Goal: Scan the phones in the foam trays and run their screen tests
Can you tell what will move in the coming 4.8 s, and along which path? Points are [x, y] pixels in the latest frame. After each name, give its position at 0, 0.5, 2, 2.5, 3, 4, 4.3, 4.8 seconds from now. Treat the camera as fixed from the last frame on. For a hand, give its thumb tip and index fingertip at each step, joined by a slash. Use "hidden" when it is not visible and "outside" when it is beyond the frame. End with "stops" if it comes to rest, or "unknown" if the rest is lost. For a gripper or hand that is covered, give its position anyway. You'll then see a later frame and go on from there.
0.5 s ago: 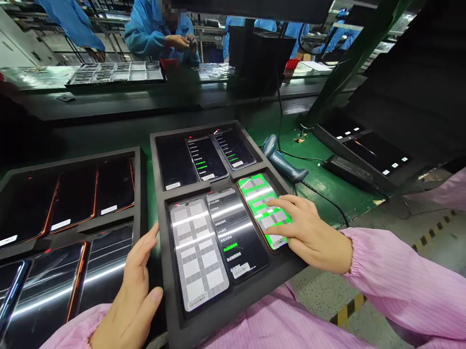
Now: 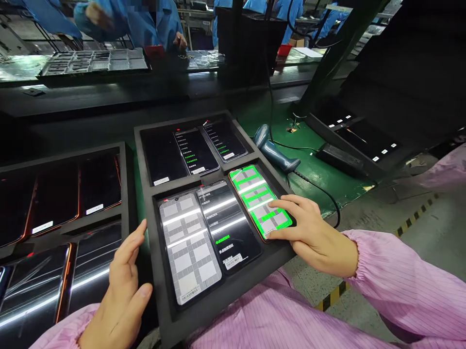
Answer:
right hand: [296, 238]/[267, 239] [299, 223]/[274, 226] [283, 204]/[261, 209] [268, 185]/[249, 187] [257, 172]/[240, 173] [183, 212]/[165, 212] [201, 201]/[184, 205] [214, 202]/[199, 208]

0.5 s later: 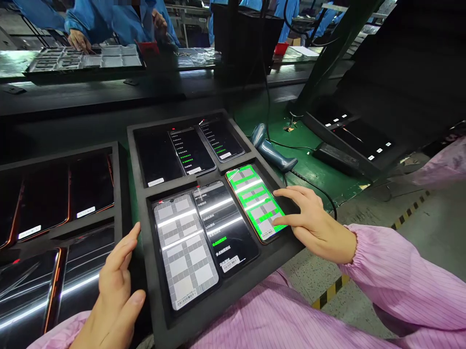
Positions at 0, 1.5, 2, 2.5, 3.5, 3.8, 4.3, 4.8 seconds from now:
right hand: [296, 223]/[271, 227] [280, 204]/[259, 209] [266, 186]/[246, 187] [254, 172]/[237, 173] [178, 214]/[160, 214] [197, 203]/[179, 206] [211, 203]/[196, 209] [184, 225]/[167, 228]

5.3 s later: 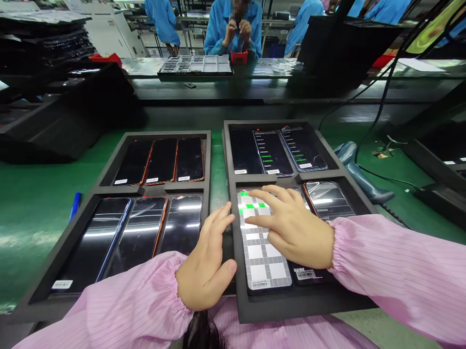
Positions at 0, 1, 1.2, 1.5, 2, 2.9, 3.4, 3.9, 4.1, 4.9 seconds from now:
right hand: [270, 226]/[246, 224] [289, 236]/[264, 235] [270, 239]/[248, 236] [268, 248]/[244, 244] [303, 247]/[272, 245] [287, 271]/[257, 268] [282, 294]/[251, 288] [311, 294]/[275, 287] [321, 292]/[284, 283] [304, 238]/[274, 235]

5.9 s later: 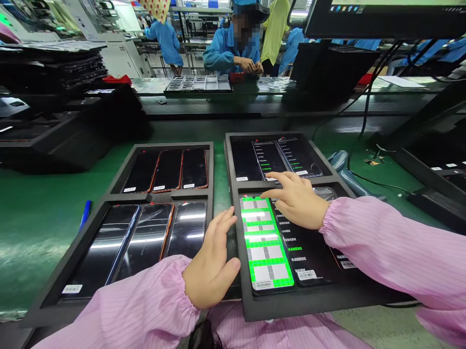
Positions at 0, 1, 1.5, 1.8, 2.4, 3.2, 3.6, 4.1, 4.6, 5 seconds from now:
left hand: [238, 257]/[238, 219] [240, 259]/[238, 218] [241, 259]/[239, 217] [242, 259]/[239, 217] [241, 260]/[238, 216] [240, 259]/[238, 217] [239, 258]/[237, 217] [238, 257]/[239, 217] [247, 282]/[254, 268] [246, 284]/[256, 262]
right hand: [278, 198]/[261, 200] [265, 229]/[245, 228] [281, 281]/[254, 278] [287, 301]/[256, 295] [308, 288]/[275, 285] [278, 215]/[256, 214] [272, 198]/[254, 195] [320, 204]/[292, 196] [375, 283]/[361, 262] [369, 291]/[347, 271]

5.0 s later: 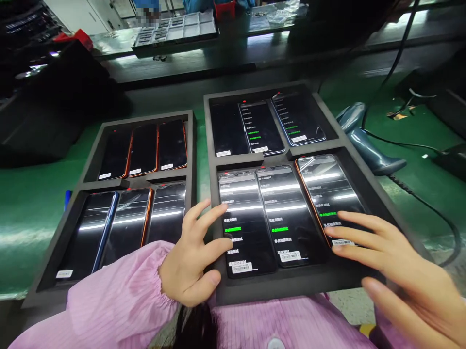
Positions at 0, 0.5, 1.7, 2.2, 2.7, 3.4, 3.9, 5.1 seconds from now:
black foam tray of six phones: [269, 160] [269, 160] [269, 160] [269, 160] [269, 160] [269, 160] [269, 160] [265, 139]
left hand: [218, 271]/[233, 248] [214, 263]/[228, 237] [238, 247]/[245, 186] [244, 197]/[242, 202] [199, 158]/[205, 164] [180, 186]/[179, 168] [189, 190]/[183, 168] [202, 143]/[214, 168]
right hand: [356, 274]/[333, 257] [361, 280]/[355, 279] [286, 237]/[285, 183] [285, 201]/[282, 209] [340, 205]/[342, 165] [342, 175]/[333, 186] [412, 176]/[395, 173] outside/[390, 185]

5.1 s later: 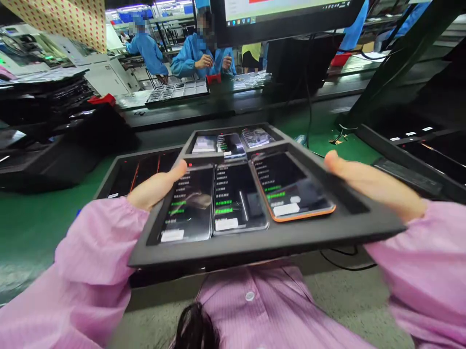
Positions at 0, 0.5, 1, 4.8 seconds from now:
black foam tray of six phones: [233, 161] [239, 164] [237, 172] hidden
left hand: [188, 164]/[197, 181] [197, 164]/[208, 189] [200, 188]/[212, 192] [104, 160]/[123, 178]
right hand: [315, 153]/[298, 182] [305, 175]/[307, 187] [299, 196]/[292, 198] [261, 178]/[255, 177]

